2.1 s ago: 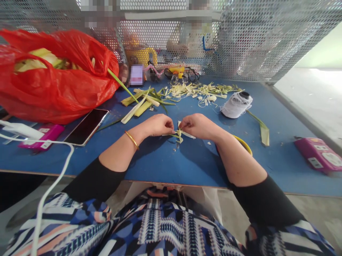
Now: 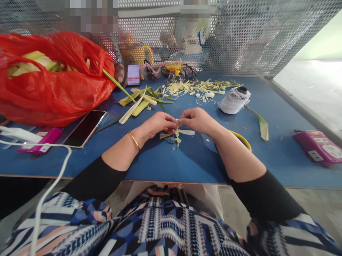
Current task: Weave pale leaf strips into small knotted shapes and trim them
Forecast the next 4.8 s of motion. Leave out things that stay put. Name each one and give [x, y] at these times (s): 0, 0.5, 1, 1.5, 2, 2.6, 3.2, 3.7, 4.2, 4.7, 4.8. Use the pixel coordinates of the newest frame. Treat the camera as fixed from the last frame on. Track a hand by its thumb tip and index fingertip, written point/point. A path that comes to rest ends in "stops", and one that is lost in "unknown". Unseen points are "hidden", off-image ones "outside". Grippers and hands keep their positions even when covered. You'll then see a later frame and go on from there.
small woven pale leaf knot: [177, 133] [178, 133] [177, 131] [177, 130] [177, 130] [177, 128] [177, 126] [178, 127] [176, 121] [172, 121] [171, 120]
left hand: [178, 128]/[179, 127] [180, 127]/[179, 126] [179, 123]/[177, 123] [179, 125]/[177, 122] [174, 124]/[176, 123] [173, 120]/[176, 121] [173, 118]/[174, 119] [173, 118]/[176, 120] [173, 116]/[171, 118] [166, 117]/[167, 120] [167, 117]/[167, 120]
right hand: [180, 122]/[182, 126] [181, 118]/[180, 116] [181, 123]/[180, 125] [185, 112]/[181, 108] [182, 122]/[175, 121] [179, 122]/[175, 124] [181, 121]/[180, 121] [177, 121]/[178, 123] [180, 119]/[181, 121] [178, 120]/[181, 121] [177, 118]/[179, 120]

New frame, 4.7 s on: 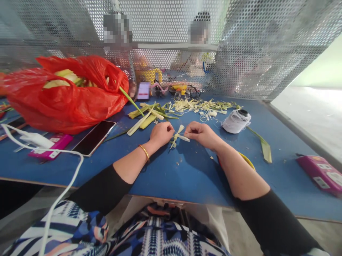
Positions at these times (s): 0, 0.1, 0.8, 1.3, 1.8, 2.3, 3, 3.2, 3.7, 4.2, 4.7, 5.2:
small woven pale leaf knot: [177, 136] [177, 136] [178, 136] [179, 137] [179, 139] [179, 139] [180, 136] [190, 122] [185, 123] [180, 126] [177, 127] [169, 122]
scissors with red and yellow handles: [245, 159] [245, 159] [245, 159] [245, 159] [245, 159] [245, 159] [245, 159] [245, 159] [245, 159] [245, 159] [245, 159] [223, 149]
left hand: [172, 131]/[172, 134] [172, 132]/[173, 134] [179, 127]/[177, 129] [180, 127]/[177, 129] [181, 130]/[176, 132] [180, 130]/[177, 132] [176, 116]/[175, 120] [174, 109]/[175, 117] [185, 132]/[187, 122] [187, 126]/[184, 128] [182, 125]/[180, 131] [175, 120]/[172, 125]
right hand: [184, 136]/[186, 137] [182, 134]/[184, 136] [180, 134]/[182, 135] [181, 134]/[184, 136] [182, 136]/[184, 138] [182, 137]/[184, 139] [183, 127]/[185, 130] [194, 117]/[197, 120] [193, 118]/[194, 118] [188, 123]/[190, 124] [191, 123]/[192, 123] [222, 153]/[226, 155]

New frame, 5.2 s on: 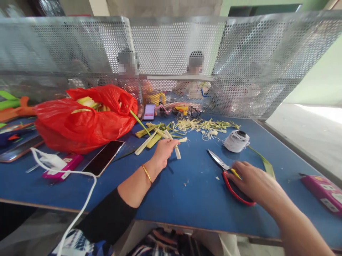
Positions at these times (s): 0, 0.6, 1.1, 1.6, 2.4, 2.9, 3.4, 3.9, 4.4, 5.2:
small woven pale leaf knot: [175, 142] [178, 141] [178, 140] [181, 142] [174, 138] [170, 135] [171, 135] [174, 137] [179, 141] [180, 143]
scissors with red and yellow handles: [227, 170] [226, 170] [203, 172] [201, 170] [200, 170] [208, 172] [204, 143] [211, 141] [205, 152] [203, 153]
right hand: [226, 172]/[230, 174] [219, 185]/[213, 168] [193, 184]/[195, 173] [190, 171]/[192, 170] [190, 170]/[192, 169] [207, 175]/[204, 173] [199, 148]/[201, 149] [202, 144]/[204, 142] [200, 161]/[196, 153] [197, 161]/[194, 160]

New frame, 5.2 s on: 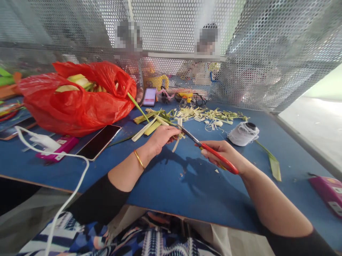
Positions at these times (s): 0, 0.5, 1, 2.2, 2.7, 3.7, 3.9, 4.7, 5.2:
small woven pale leaf knot: [180, 132] [181, 127] [172, 123] [179, 126] [174, 126] [175, 126] [175, 127] [175, 131] [172, 131]
scissors with red and yellow handles: [205, 146] [209, 140] [203, 150] [203, 148] [205, 147] [205, 146] [206, 147] [195, 152] [195, 152]
left hand: [181, 132]/[181, 137] [181, 124]/[178, 126] [172, 121]/[170, 120] [181, 125]/[179, 125] [177, 124]/[175, 123] [176, 123]/[174, 122] [176, 122]/[174, 122] [183, 126]/[176, 125] [181, 119]/[178, 128]
right hand: [197, 153]/[194, 152] [207, 142]/[196, 140] [201, 159]/[191, 153] [192, 153]/[195, 153] [195, 154]/[198, 155] [196, 154]/[202, 160] [197, 155]/[202, 160] [196, 140]/[193, 140] [180, 134]/[181, 138]

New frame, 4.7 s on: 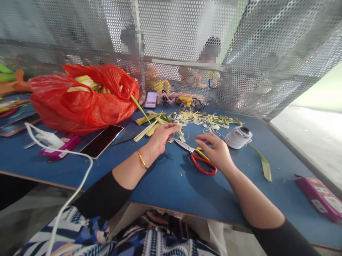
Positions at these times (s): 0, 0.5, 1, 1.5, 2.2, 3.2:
small woven pale leaf knot: [180, 131] [181, 131] [181, 129] [219, 109] [222, 108] [222, 108]
small pale leaf offcut: [171, 141] [171, 141] [171, 141] [171, 141] [182, 137] hidden
left hand: [184, 128]/[178, 127] [182, 121]/[179, 129] [182, 127]/[178, 130] [180, 130]/[177, 128] [174, 126]/[173, 124] [171, 125]/[172, 123]
right hand: [195, 141]/[192, 142] [181, 135]/[181, 138] [184, 135]/[184, 138] [205, 110]/[206, 111] [185, 141]/[181, 139] [171, 142]/[169, 138]

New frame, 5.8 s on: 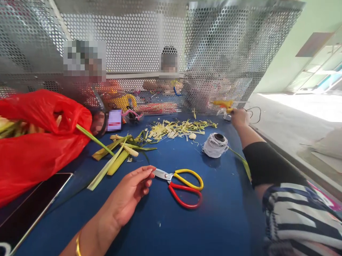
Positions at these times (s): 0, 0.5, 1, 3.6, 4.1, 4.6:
left hand: [151, 171]/[154, 167] [151, 174]/[155, 169] [152, 175]/[156, 171] [157, 176]/[159, 175] [160, 180]/[161, 179] [153, 178]/[154, 175]

